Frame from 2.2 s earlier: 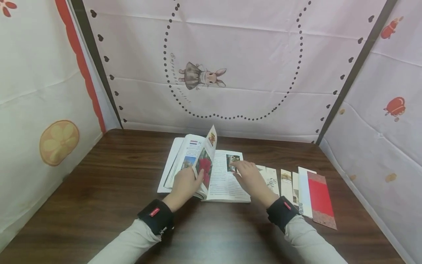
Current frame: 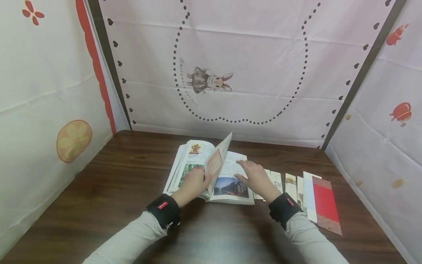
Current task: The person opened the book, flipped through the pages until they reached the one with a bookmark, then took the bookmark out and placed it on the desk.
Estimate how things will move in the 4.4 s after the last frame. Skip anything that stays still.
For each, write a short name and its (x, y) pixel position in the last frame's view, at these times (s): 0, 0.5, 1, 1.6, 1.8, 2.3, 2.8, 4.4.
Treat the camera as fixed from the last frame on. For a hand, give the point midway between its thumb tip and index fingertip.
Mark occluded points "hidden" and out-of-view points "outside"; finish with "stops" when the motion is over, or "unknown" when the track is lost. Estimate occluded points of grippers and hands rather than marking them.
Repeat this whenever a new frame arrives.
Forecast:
cream bookmark with patterned ends: hidden hidden hidden (222, 185) (222, 185) (222, 185) (222, 185) (250, 168)
left hand: (201, 178) (191, 162) unknown
right hand: (227, 168) (229, 191) (232, 191) (227, 169) (225, 166) (229, 190) (229, 193) (254, 181)

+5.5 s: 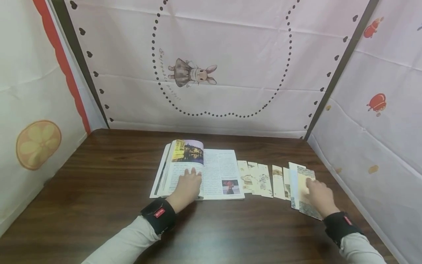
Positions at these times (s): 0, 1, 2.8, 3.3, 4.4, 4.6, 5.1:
left hand: (191, 178) (191, 178) (188, 187) (192, 184) (190, 173) (182, 160) (168, 159)
right hand: (289, 189) (226, 187) (224, 189) (226, 184) (214, 171) (218, 189) (220, 191)

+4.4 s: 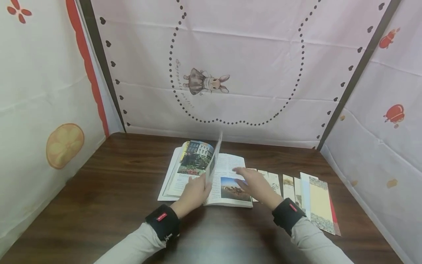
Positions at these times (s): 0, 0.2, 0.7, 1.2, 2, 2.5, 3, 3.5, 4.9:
left hand: (201, 177) (194, 164) (180, 163) (198, 185) (209, 187) (196, 175) (198, 176) (194, 178) (196, 180)
right hand: (224, 176) (228, 194) (230, 197) (233, 196) (216, 175) (230, 191) (232, 196) (232, 194) (225, 179)

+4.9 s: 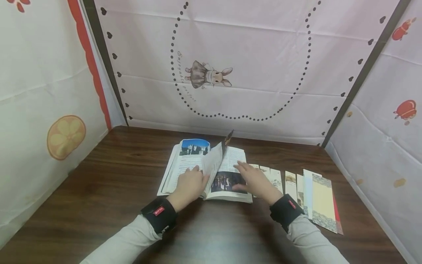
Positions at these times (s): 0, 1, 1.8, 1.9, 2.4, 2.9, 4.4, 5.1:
left hand: (197, 175) (194, 175) (205, 180) (205, 181) (196, 181) (178, 164) (206, 181) (200, 176)
right hand: (225, 175) (236, 192) (226, 171) (223, 170) (224, 178) (230, 189) (227, 177) (216, 172)

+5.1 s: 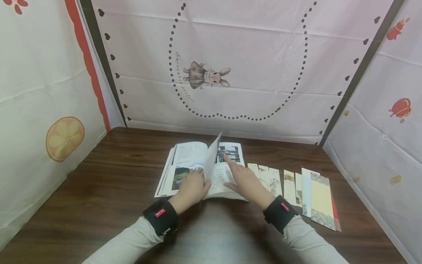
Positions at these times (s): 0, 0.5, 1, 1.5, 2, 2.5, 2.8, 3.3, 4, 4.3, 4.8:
left hand: (199, 176) (182, 161) (189, 161) (195, 183) (193, 183) (201, 179) (206, 178) (179, 161) (193, 185) stops
right hand: (215, 172) (226, 187) (235, 189) (242, 187) (235, 176) (230, 165) (227, 167) (227, 180) (227, 182) (224, 174) (220, 174)

